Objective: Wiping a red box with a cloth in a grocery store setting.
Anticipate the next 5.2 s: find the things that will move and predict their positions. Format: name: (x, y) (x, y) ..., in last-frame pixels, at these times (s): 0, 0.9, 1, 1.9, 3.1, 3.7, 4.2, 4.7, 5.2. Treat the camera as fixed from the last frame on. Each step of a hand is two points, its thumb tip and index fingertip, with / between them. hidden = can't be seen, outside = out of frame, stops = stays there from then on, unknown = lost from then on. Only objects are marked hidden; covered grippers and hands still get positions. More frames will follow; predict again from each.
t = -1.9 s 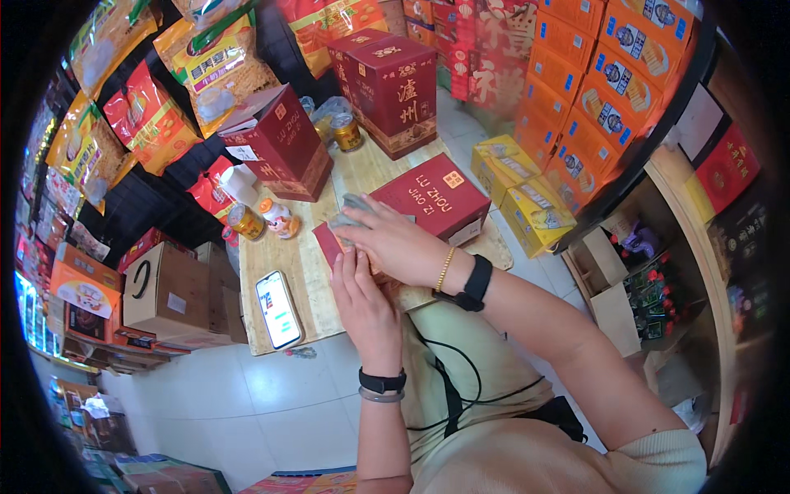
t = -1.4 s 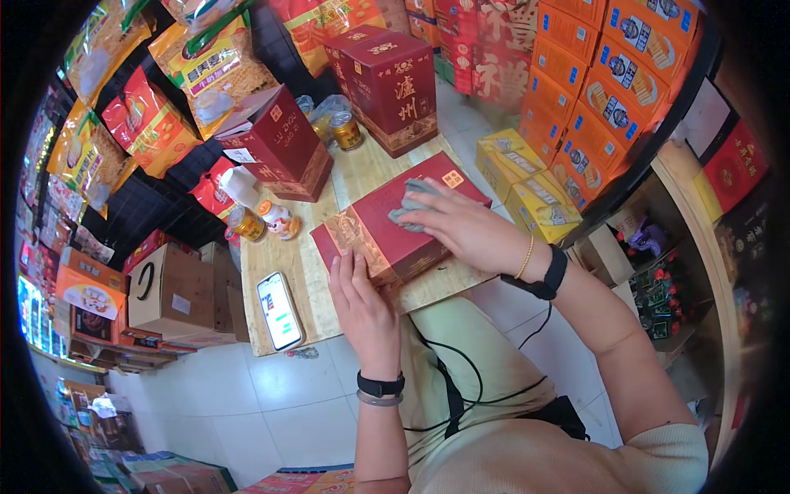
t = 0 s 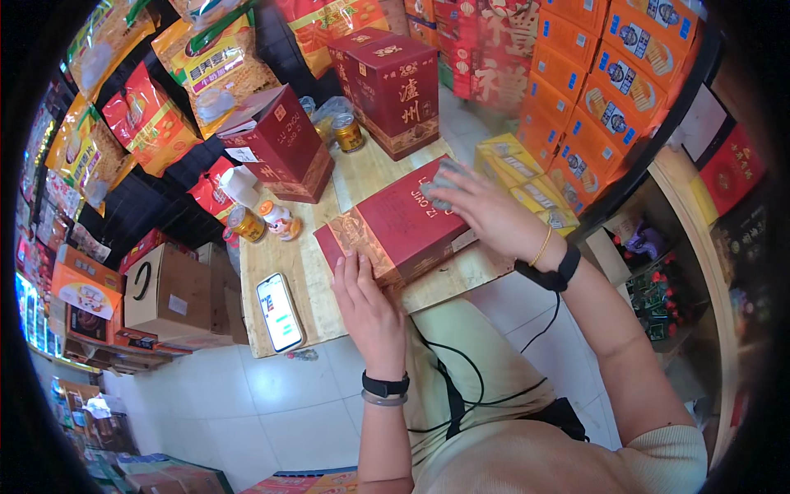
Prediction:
grey cloth: (444, 184) (379, 228) (398, 227) (386, 188) (394, 182) (407, 225) (428, 162) (370, 215) (436, 200)
right hand: (455, 212)/(430, 195) (392, 264)/(365, 243) (412, 265)/(385, 244) (393, 217)/(369, 194) (403, 212)/(379, 190) (419, 257)/(395, 236) (429, 190)/(413, 169) (376, 250)/(360, 227) (446, 233)/(425, 213)

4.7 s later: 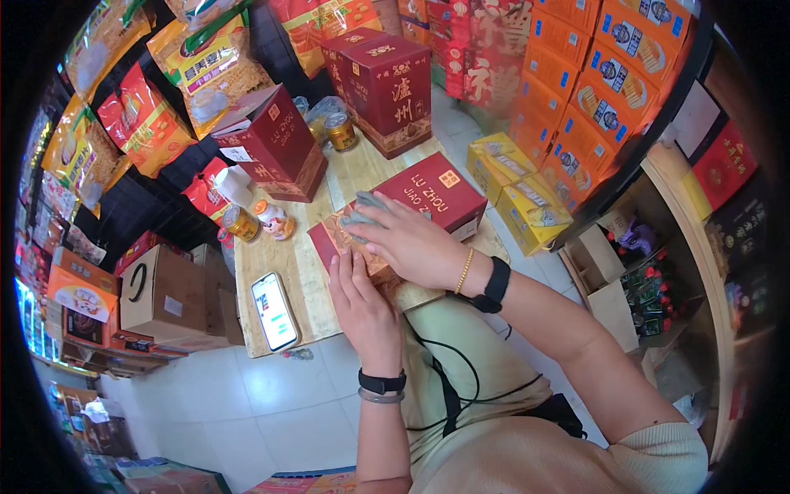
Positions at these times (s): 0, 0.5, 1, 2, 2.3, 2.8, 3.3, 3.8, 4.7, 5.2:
grey cloth: (363, 214) (428, 197) (389, 178) (405, 182) (371, 183) (384, 228) (431, 173) (364, 214) (399, 170) (374, 223)
right hand: (368, 248)/(353, 225) (438, 230)/(417, 211) (383, 210)/(373, 188) (414, 207)/(394, 195) (360, 222)/(353, 194) (392, 265)/(371, 242) (429, 204)/(417, 183) (362, 255)/(349, 230) (395, 199)/(386, 177) (387, 253)/(361, 235)

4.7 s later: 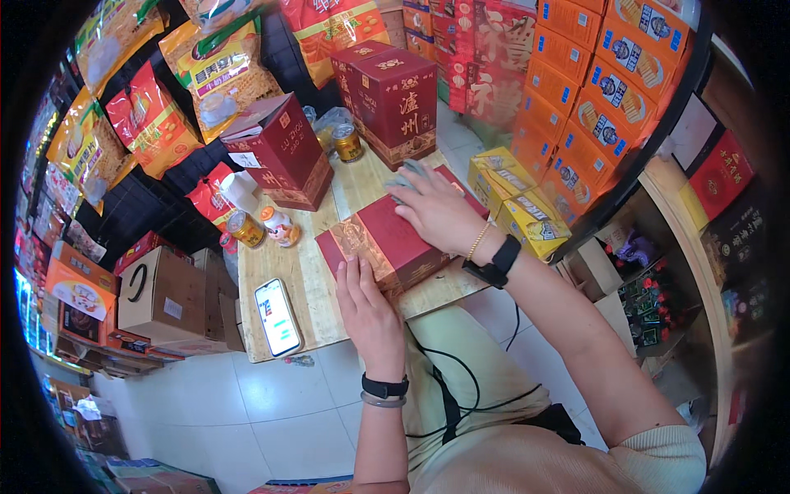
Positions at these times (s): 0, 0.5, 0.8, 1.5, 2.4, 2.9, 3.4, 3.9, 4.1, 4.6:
dark red liquor box: (400, 231) (405, 229) (405, 230) (405, 247) (405, 247) (405, 247) (405, 247) (404, 226) (401, 227) (401, 231)
grey cloth: (405, 182) (379, 232) (416, 193) (401, 234) (401, 234) (401, 234) (401, 234) (350, 215) (332, 233) (414, 220)
left hand: (373, 297)/(363, 261) (373, 298)/(362, 263) (374, 299)/(360, 261) (270, 338)/(208, 298) unknown
right hand: (400, 209)/(392, 188) (391, 263)/(367, 245) (423, 219)/(404, 203) (491, 219)/(480, 132) (605, 194)/(603, 143) (573, 193)/(574, 159) (555, 208)/(554, 173) (344, 251)/(329, 227) (340, 269)/(318, 250) (416, 251)/(397, 238)

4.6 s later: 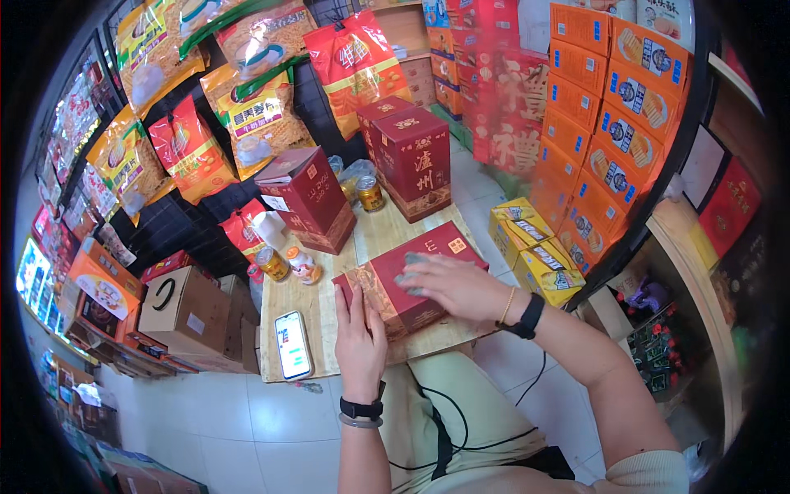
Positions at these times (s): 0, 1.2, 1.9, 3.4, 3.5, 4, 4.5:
grey cloth: (416, 270) (397, 282) (422, 243) (380, 268) (378, 269) (377, 268) (408, 251)
right hand: (422, 298)/(406, 285) (397, 309)/(384, 292) (409, 264)/(414, 242) (375, 303)/(369, 279) (376, 302)/(367, 278) (378, 292)/(366, 271) (414, 274)/(400, 256)

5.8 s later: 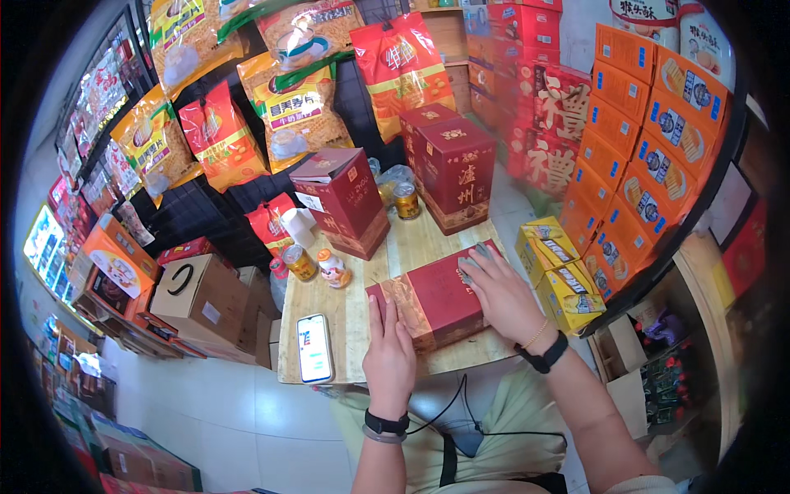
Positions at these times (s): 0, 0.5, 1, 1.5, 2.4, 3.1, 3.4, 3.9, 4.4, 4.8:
grey cloth: (475, 264) (418, 301) (487, 254) (413, 294) (491, 234) (505, 258) (451, 253) (437, 296) (512, 255) (528, 300)
left hand: (401, 325)/(390, 300) (401, 325)/(391, 300) (401, 324)/(395, 299) (402, 325)/(390, 300) (404, 321)/(396, 295) (404, 326)/(395, 298) (403, 325)/(393, 299) (403, 326)/(385, 297) (382, 305)/(375, 288) (398, 353)/(373, 330)
right hand: (473, 290)/(465, 267) (420, 326)/(410, 304) (479, 279)/(476, 255) (412, 328)/(402, 301) (490, 248)/(485, 234) (499, 282)/(492, 258) (443, 275)/(436, 256) (437, 332)/(422, 305) (493, 267)/(500, 241) (510, 310)/(520, 279)

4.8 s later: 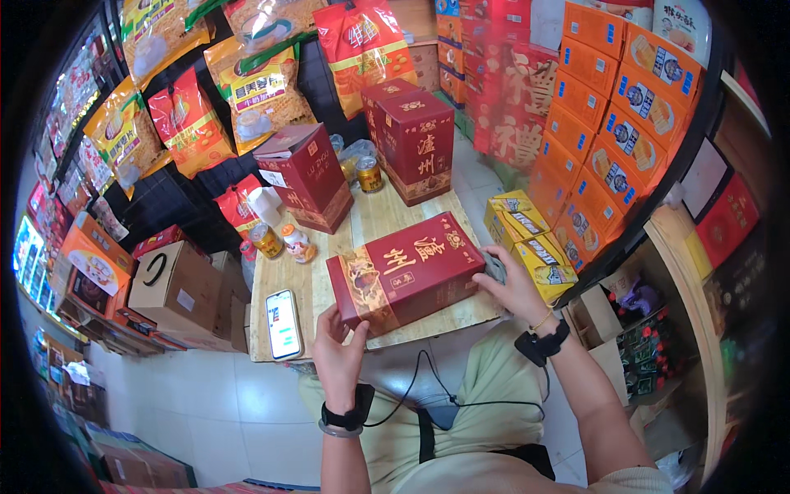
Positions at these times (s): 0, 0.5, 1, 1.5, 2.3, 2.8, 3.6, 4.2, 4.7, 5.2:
grey cloth: (492, 267) (432, 230) (360, 250) (382, 277) (384, 246) (376, 284) (426, 250) (344, 264) (433, 276) (401, 256)
left hand: (364, 324)/(339, 302) (399, 319)/(342, 272) (389, 323)/(346, 280) (392, 328)/(343, 284) (395, 323)/(348, 280) (385, 327)/(343, 284) (398, 325)/(348, 284) (393, 323)/(337, 284) (398, 326)/(339, 284) (392, 327)/(348, 282)
right hand: (474, 277)/(483, 246) (423, 249)/(433, 213) (355, 282)/(351, 258) (385, 310)/(369, 280) (375, 272)/(376, 243) (377, 315)/(365, 284) (423, 273)/(418, 243) (353, 293)/(333, 274) (445, 304)/(417, 287) (400, 284)/(391, 257)

